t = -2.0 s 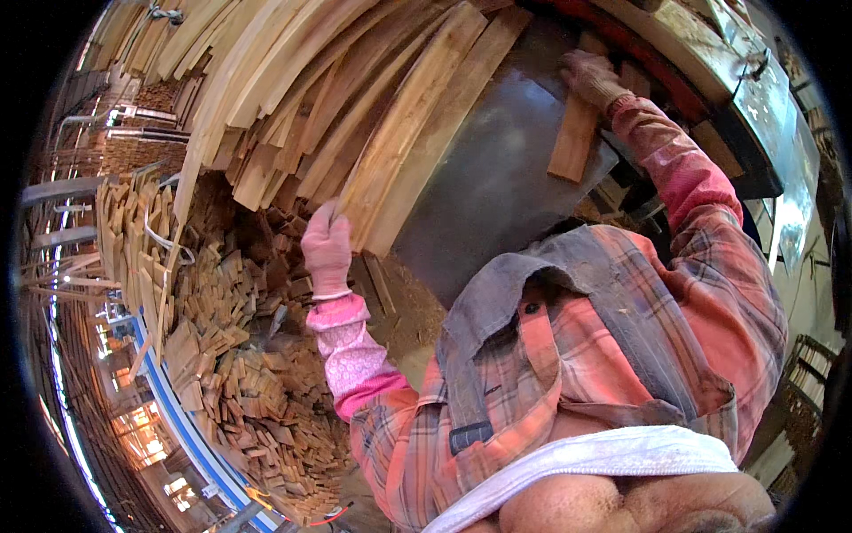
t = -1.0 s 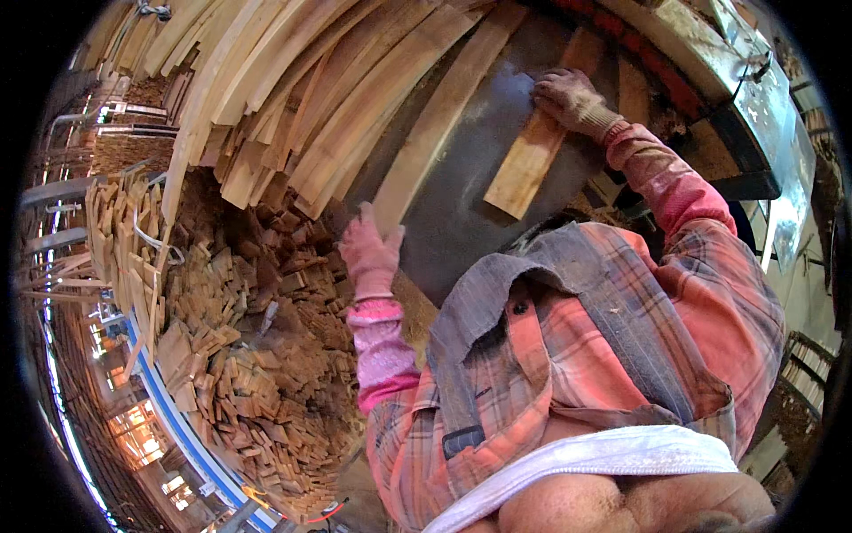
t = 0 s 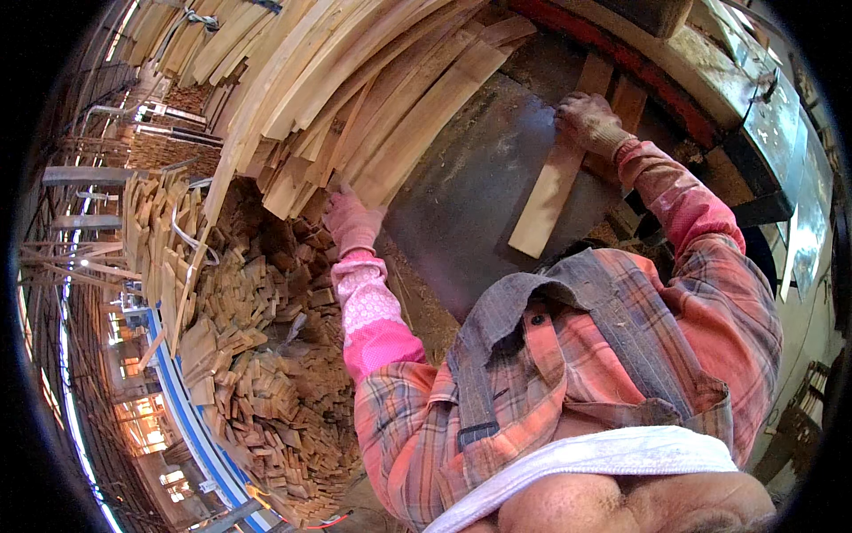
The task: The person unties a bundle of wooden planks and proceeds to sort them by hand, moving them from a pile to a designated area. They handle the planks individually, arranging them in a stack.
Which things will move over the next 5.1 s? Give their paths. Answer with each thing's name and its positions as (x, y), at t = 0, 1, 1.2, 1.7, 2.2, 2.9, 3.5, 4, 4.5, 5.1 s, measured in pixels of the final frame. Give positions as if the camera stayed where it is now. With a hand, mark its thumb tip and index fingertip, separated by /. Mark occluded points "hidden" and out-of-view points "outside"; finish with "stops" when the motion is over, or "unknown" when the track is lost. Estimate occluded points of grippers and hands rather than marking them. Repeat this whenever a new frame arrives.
pale wooden plank: (562, 160) (615, 159) (615, 159) (615, 159) hidden hidden hidden hidden hidden hidden
tan wooden plank: (426, 120) (568, 154) (587, 149) (615, 113) hidden hidden hidden hidden hidden hidden
pale wooden plank: hidden (440, 128) (459, 136) (528, 148) (555, 170) (628, 120) (628, 120) hidden hidden hidden
tan wooden plank: hidden hidden hidden hidden hidden (428, 97) (549, 149) (584, 142) (602, 138) hidden
left hand: (387, 204)/(344, 175) (397, 223)/(359, 202) (432, 241)/(404, 228) (494, 256)/(462, 232) (229, 163)/(210, 144) (408, 185)/(383, 162) (282, 73)/(252, 76) (349, 113)/(288, 97) (378, 142)/(339, 121) (484, 194)/(454, 166)
right hand: (570, 120)/(569, 113) (565, 116)/(561, 109) (581, 104)/(578, 96) (513, 161)/(518, 154) (552, 114)/(558, 114) (512, 161)/(507, 147) (539, 143)/(540, 136) (579, 118)/(581, 111) (601, 93)/(607, 90) (598, 109)/(599, 99)

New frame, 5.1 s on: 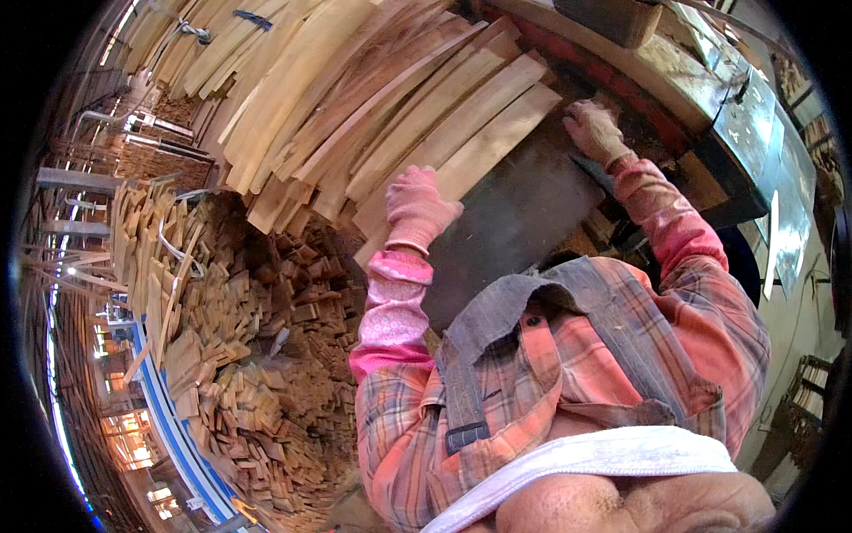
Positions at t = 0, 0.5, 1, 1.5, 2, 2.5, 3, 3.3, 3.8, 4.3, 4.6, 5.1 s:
pale wooden plank: (493, 140) (516, 193) (558, 174) (577, 124) (577, 124) (577, 124) hidden hidden hidden hidden hidden hidden
pale wooden plank: (473, 113) (488, 142) (502, 153) (524, 173) (550, 170) (581, 110) (581, 110) (581, 110) hidden hidden hidden hidden
yellowish wooden plank: hidden hidden (467, 151) (467, 151) (486, 168) (518, 171) (551, 157) (568, 128) hidden hidden hidden hidden
tan wooden plank: hidden hidden hidden hidden (452, 131) (452, 131) (473, 127) (490, 150) (577, 151) (588, 108) stops
pale wooden plank: hidden hidden hidden hidden hidden hidden (442, 136) (442, 136) (527, 121) (536, 137) (523, 152) (541, 147)
pale wooden plank: hidden hidden hidden hidden hidden hidden (423, 126) (423, 126) (423, 126) (423, 126) (455, 108) (480, 160)
left hand: (456, 208)/(427, 181) (448, 196)/(417, 164) (449, 243)/(417, 206) (418, 209)/(380, 195) (430, 259)/(410, 239) (426, 199)/(402, 182) (426, 202)/(411, 191) (460, 214)/(444, 199) (441, 186)/(425, 164) (477, 216)/(459, 191) (396, 176)/(375, 159) (458, 211)/(454, 203)
right hand: (568, 122)/(569, 112) (501, 186)/(505, 178) (580, 112)/(585, 105) (496, 194)/(494, 184) (559, 144)/(559, 135) (509, 173)/(505, 166) (554, 131)/(552, 124) (498, 166)/(481, 144) (559, 136)/(559, 128) (486, 184)/(480, 163) (512, 161)/(510, 150) (537, 136)/(532, 127)

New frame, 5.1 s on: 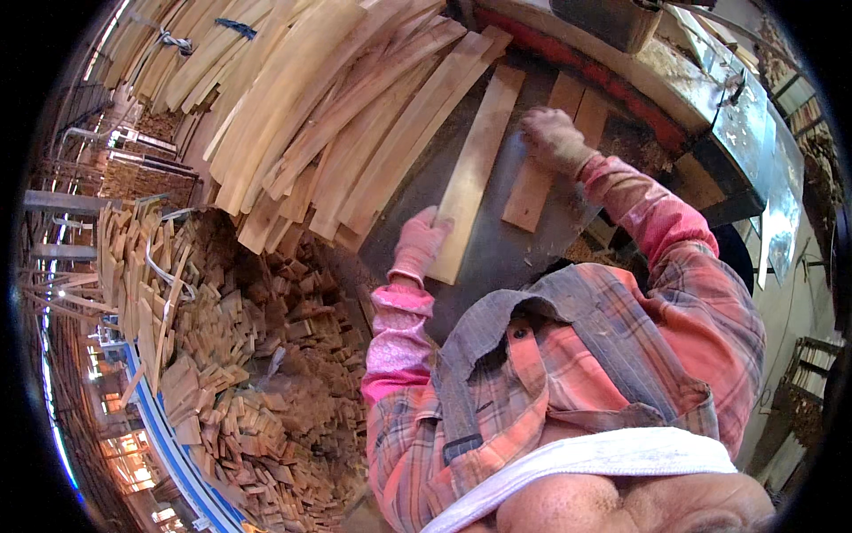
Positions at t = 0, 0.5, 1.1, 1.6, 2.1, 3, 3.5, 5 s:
pale wooden plank: (543, 157) (580, 136) (580, 136) (580, 136) hidden hidden hidden hidden
pale wooden plank: (475, 171) (516, 159) (567, 124) (567, 124) hidden hidden hidden hidden
reddish wooden plank: (410, 133) (420, 113) (485, 162) (527, 164) (562, 157) hidden hidden hidden
tan wooden plank: hidden hidden (432, 121) (432, 121) (432, 121) (484, 205) (557, 152) hidden
narrow wooden plank: hidden hidden hidden (311, 84) (309, 186) (384, 302) hidden hidden
tan wooden plank: hidden hidden hidden hidden hidden hidden (411, 145) (488, 194)
left hand: (454, 224)/(448, 215) (388, 200)/(354, 169) (459, 246)/(432, 224) (313, 174)/(277, 148) (332, 281)/(293, 277) (398, 349)/(393, 352) (397, 268)/(393, 269) (337, 210)/(298, 200)
right hand: (529, 142)/(524, 132) (508, 159)/(503, 146) (488, 169)/(480, 152) (525, 149)/(518, 137) (512, 117)/(501, 98) (504, 187)/(475, 175) (570, 145)/(550, 127) (497, 209)/(473, 196)

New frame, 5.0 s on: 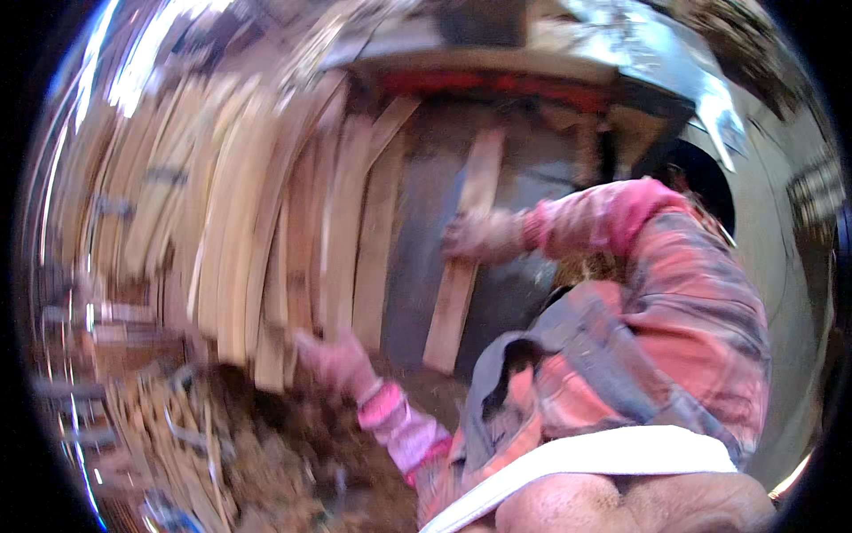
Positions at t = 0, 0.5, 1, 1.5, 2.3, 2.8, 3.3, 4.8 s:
tan wooden plank: (465, 247) (471, 218) (498, 176) (545, 109) (545, 109) hidden hidden hidden
pale wooden plank: (342, 227) (344, 235) (363, 224) (467, 214) (495, 145) (495, 145) (495, 145) hidden
tan wooden plank: (379, 240) (379, 240) (379, 240) (379, 240) (432, 223) (469, 228) (491, 206) (517, 139)
left hand: (338, 323)/(297, 328) (356, 328)/(327, 345) (391, 340)/(358, 350) (485, 329)/(448, 326) (448, 337)/(411, 328) (327, 287)/(286, 291) (214, 241)/(198, 253) (392, 278)/(356, 267)
right hand: (478, 256)/(452, 255) (432, 237)/(435, 232) (464, 177)/(466, 168) (462, 248)/(444, 242) (453, 213)/(445, 202) (452, 213)/(454, 202) (470, 181)/(473, 171) (457, 235)/(448, 227)

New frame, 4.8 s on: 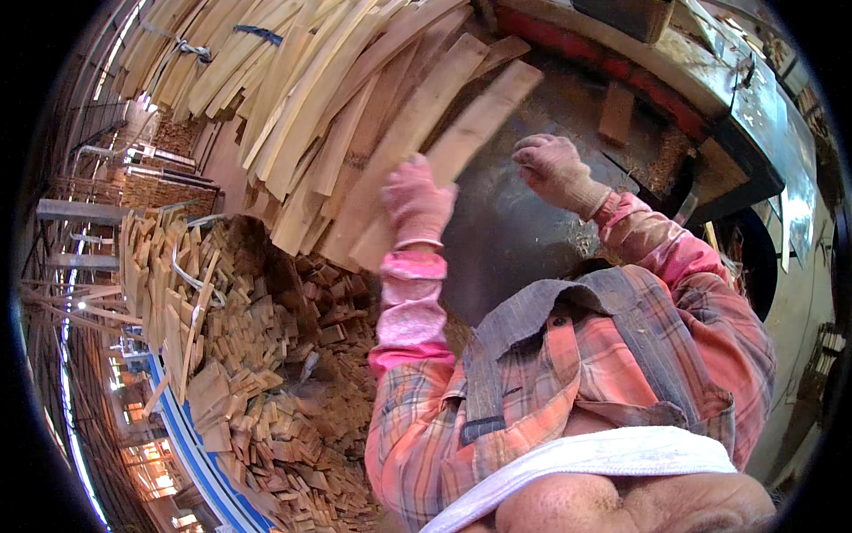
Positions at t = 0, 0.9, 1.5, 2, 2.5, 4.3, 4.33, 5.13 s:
tan wooden plank: (459, 147) (581, 157) (614, 124) (614, 124) hidden hidden hidden hidden
pale wooden plank: (406, 140) (437, 155) (551, 168) (581, 142) (599, 135) hidden hidden hidden
golden wooden plank: hidden (398, 182) (398, 182) (429, 157) (518, 178) (605, 112) (605, 112) hidden
tan wooden plank: hidden hidden hidden hidden hidden (555, 149) (557, 149) (586, 116)
light brown wooden plank: hidden hidden hidden hidden hidden (316, 106) (317, 108) (522, 145)
left hand: (447, 186)/(417, 162) (442, 240)/(403, 228) (475, 254)/(442, 234) (414, 250)/(395, 250) (412, 202)/(382, 189) (342, 180)/(294, 161) (343, 181)/(295, 165) (345, 147)/(330, 131)
right hand: (525, 172)/(519, 162) (568, 117)/(566, 107) (538, 158)/(543, 152) (538, 151)/(538, 144) (504, 190)/(505, 184) (540, 145)/(542, 138) (543, 142)/(545, 136) (510, 157)/(508, 153)

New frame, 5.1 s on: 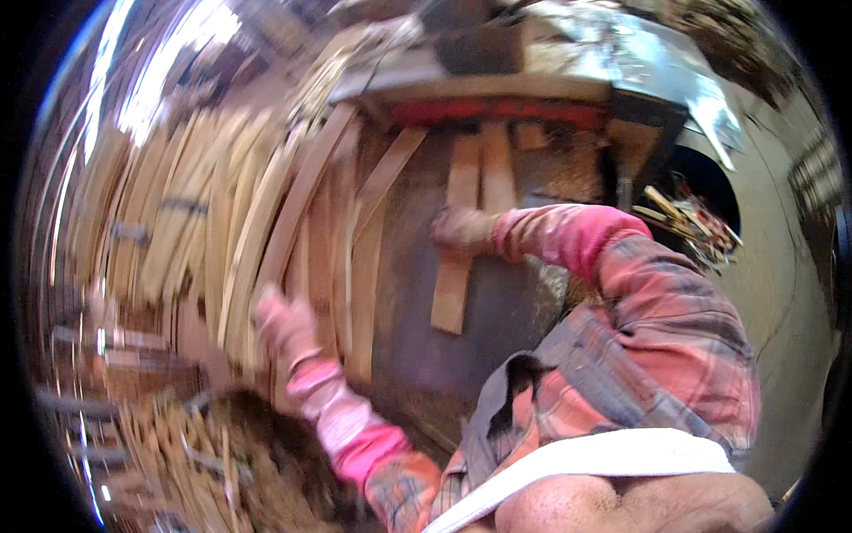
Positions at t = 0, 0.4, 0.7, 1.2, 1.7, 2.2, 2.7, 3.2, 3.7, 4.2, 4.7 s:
yellow air blow gun with red hose: outside outside outside outside outside outside outside outside outside outside (505, 530)
light brown wooden plank: (457, 233) (496, 194) (491, 175) (491, 175) (491, 175) hidden hidden hidden hidden hidden hidden
reddish wooden plank: (300, 193) (296, 200) (374, 244) (456, 242) (489, 197) (468, 198) hidden hidden hidden hidden hidden
reddish wooden plank: hidden hidden (297, 250) (297, 250) (327, 229) (433, 237) (454, 190) (451, 187) hidden hidden hidden
left hand: (301, 299)/(281, 289) (276, 307)/(252, 290) (371, 354)/(334, 341) (369, 315)/(321, 308) (347, 322)/(295, 316) (457, 313)/(430, 309) (472, 428)/(451, 439) outside outside outside outside
right hand: (449, 240)/(446, 238) (470, 194)/(469, 190) (459, 200)/(457, 193) (446, 258)/(445, 249) (468, 178)/(472, 170) (439, 288)/(430, 281) (433, 196)/(435, 190) (408, 196)/(402, 182) (469, 494)/(461, 494) outside (524, 513)/(515, 517)

